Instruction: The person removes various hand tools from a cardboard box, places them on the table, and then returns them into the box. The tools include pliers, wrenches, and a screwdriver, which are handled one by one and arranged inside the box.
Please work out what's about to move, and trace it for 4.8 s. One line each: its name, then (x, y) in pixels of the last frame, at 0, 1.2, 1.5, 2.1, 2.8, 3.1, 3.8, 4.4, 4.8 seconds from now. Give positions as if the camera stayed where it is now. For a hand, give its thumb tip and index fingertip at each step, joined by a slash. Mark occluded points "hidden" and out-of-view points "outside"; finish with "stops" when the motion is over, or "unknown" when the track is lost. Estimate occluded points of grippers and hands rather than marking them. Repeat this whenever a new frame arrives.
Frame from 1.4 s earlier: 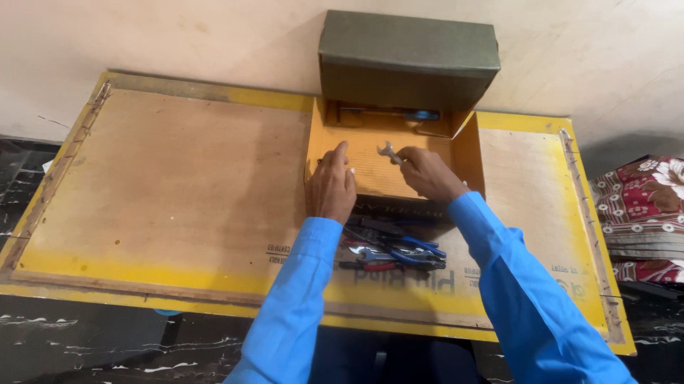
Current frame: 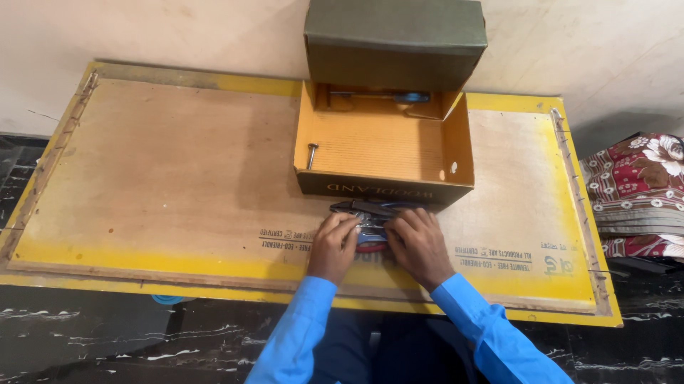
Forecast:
slim metal tool with round head: (312, 156) (312, 156) (312, 156) hidden hidden (347, 143) (386, 207) (399, 209) (406, 209)
left hand: (356, 230)/(358, 219) (350, 211)/(357, 204) (335, 185)/(343, 171) (320, 156)/(312, 122) (320, 154)/(315, 125) (328, 156)/(324, 131) (376, 213)/(372, 200) (360, 224)/(372, 215) (377, 219)/(383, 218)
right hand: (390, 232)/(391, 228) (378, 209)/(374, 200) (355, 172)/(351, 164) (318, 160)/(311, 150) (333, 157)/(329, 155) (361, 149)/(365, 146) (409, 212)/(415, 207) (427, 218)/(433, 213) (433, 219)/(436, 209)

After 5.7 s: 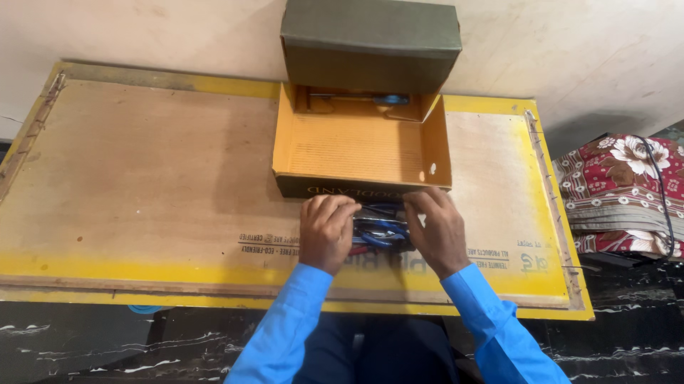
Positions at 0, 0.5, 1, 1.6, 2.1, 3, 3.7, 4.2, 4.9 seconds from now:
screwdriver with light blue handle: (371, 98) (371, 98) (371, 98) (366, 104) (362, 116) (380, 236) (376, 263) stops
left hand: (351, 210)/(357, 205) (352, 157)/(359, 154) (351, 154)/(350, 156) (352, 152)/(349, 157) (352, 152)/(352, 156) (328, 229)/(318, 206) (326, 265)/(325, 254) (329, 265)/(325, 254) (368, 214)/(368, 210)
right hand: (409, 205)/(408, 198) (374, 162)/(376, 162) (372, 145)/(378, 115) (384, 118)/(385, 113) (380, 122)/(379, 110) (410, 256)/(410, 237) (401, 277)/(404, 266) (400, 278)/(399, 267) (404, 224)/(406, 213)

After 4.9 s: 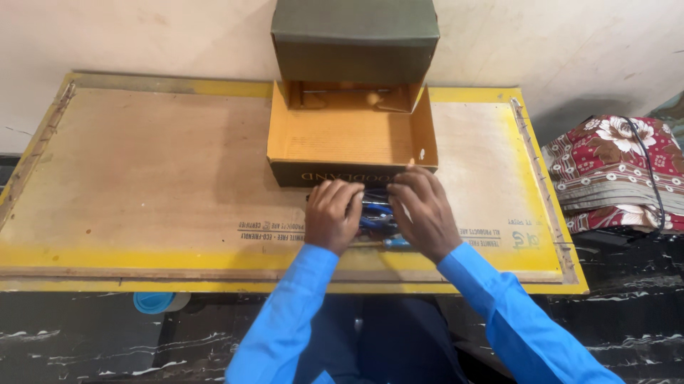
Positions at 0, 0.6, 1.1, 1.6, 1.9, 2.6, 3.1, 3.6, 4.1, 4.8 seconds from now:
screwdriver with light blue handle: (377, 243) (377, 243) (377, 243) (377, 243) (377, 243) (377, 243) (377, 243) (377, 243) (361, 249) (356, 244)
metal T-handle socket wrench: (340, 93) (340, 93) (340, 93) (334, 102) (331, 108) (343, 114) (355, 213) stops
blue-handled combination pliers: (374, 218) (374, 218) (374, 218) (374, 218) (374, 218) (374, 218) (374, 218) (374, 218) (363, 226) (360, 227)
left hand: (359, 193)/(359, 189) (352, 138)/(352, 140) (348, 133)/(348, 137) (346, 140)/(345, 143) (347, 142)/(345, 145) (312, 134)/(295, 110) (319, 219)/(319, 205) (319, 228)/(322, 217) (356, 255)/(325, 204) (356, 248)/(327, 204)
right hand: (392, 200)/(394, 189) (365, 155)/(377, 167) (358, 119)/(365, 110) (358, 115)/(359, 109) (356, 114)/(352, 109) (379, 131)/(384, 121) (387, 223)/(391, 217) (381, 221)/(385, 215) (368, 262)/(368, 188) (371, 249)/(372, 195)

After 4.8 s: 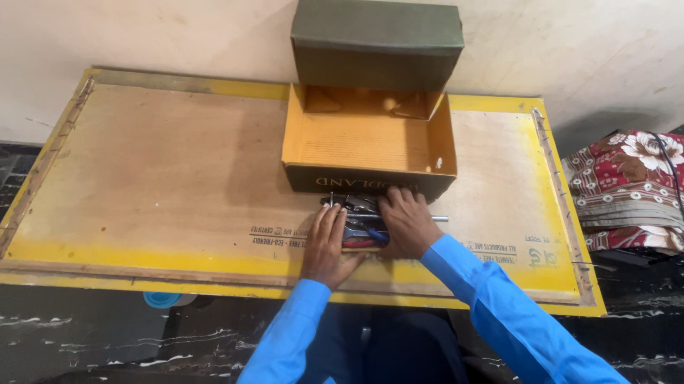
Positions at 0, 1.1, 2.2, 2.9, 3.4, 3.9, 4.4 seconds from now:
screwdriver with light blue handle: (369, 250) hidden hidden hidden (389, 239) (379, 244) hidden
pliers with dark blue handles: (362, 204) (363, 208) (373, 195) (378, 204) (378, 206) (372, 205) (368, 207)
left hand: (369, 254)/(341, 208) (362, 249)/(346, 213) (359, 235)/(328, 202) (357, 235)/(322, 202) (342, 226)/(312, 202) (364, 250)/(328, 207) (358, 248)/(330, 208)
right hand: (384, 256)/(387, 201) (386, 248)/(384, 204) (367, 244)/(372, 212) (415, 232)/(414, 208) (425, 238)/(442, 206) (391, 244)/(393, 194) (393, 238)/(386, 197)

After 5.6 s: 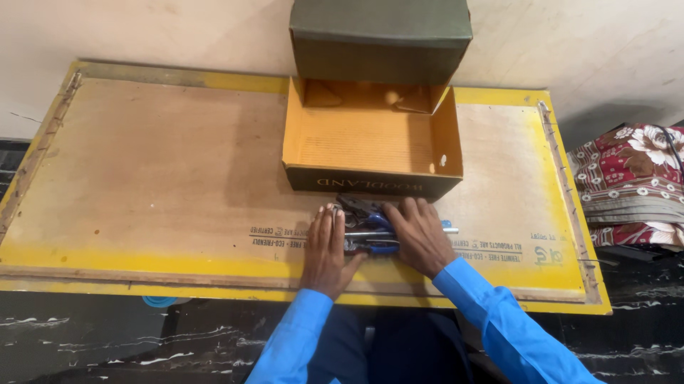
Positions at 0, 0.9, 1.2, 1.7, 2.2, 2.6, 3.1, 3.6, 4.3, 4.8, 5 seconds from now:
metal T-handle socket wrench: (379, 234) (378, 226) (381, 228) (381, 232) (381, 230) (381, 233) (377, 232) (381, 233) (379, 234) (381, 240) (374, 248)
blue-handled combination pliers: (378, 249) (384, 243) (384, 255) (388, 266) stops
thin flat metal tool: hidden hidden hidden hidden hidden hidden hidden (404, 206) (391, 198) stops
left hand: (365, 257)/(338, 213) (358, 242)/(329, 209) (340, 229)/(325, 201) (330, 232)/(323, 203) (335, 240)/(314, 211) (332, 243)/(318, 213) (327, 246)/(315, 213) (336, 242)/(320, 214) (329, 244)/(320, 213) (329, 246)/(320, 215) (331, 245)/(325, 219)
right hand: (399, 236)/(389, 204) (387, 238)/(402, 201) (400, 235)/(402, 211) (409, 248)/(412, 226) (418, 244)/(433, 220) (400, 253)/(399, 234) (432, 234)/(426, 224) (440, 211)/(440, 203) (440, 239)/(440, 222) (407, 255)/(410, 240) (403, 263)/(406, 247)

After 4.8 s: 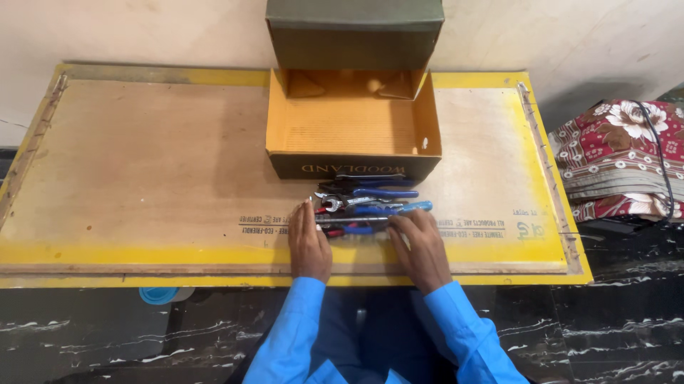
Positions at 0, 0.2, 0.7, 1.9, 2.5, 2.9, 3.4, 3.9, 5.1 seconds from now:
metal T-handle socket wrench: (366, 220) (359, 227) (364, 232) (414, 199) (389, 197) (382, 189) (359, 186) stops
blue-handled combination pliers: (358, 228) (358, 228) (358, 228) (358, 228) (358, 208) (354, 219) (342, 219) (339, 228) (344, 330)
left hand: (316, 229)/(306, 199) (318, 228)/(311, 202) (319, 225)/(315, 206) (323, 222)/(323, 216) (329, 228)/(328, 220) (330, 232)/(308, 206) (334, 233)/(303, 202) (325, 230)/(311, 205) (317, 257)/(316, 233)
right hand: (391, 232)/(393, 217) (387, 240)/(390, 224) (390, 244)/(400, 224) (457, 212)/(455, 205) (429, 208)/(427, 199) (428, 199)/(423, 191) (400, 189)/(399, 186) (361, 243)/(368, 210) (377, 315)/(363, 295)

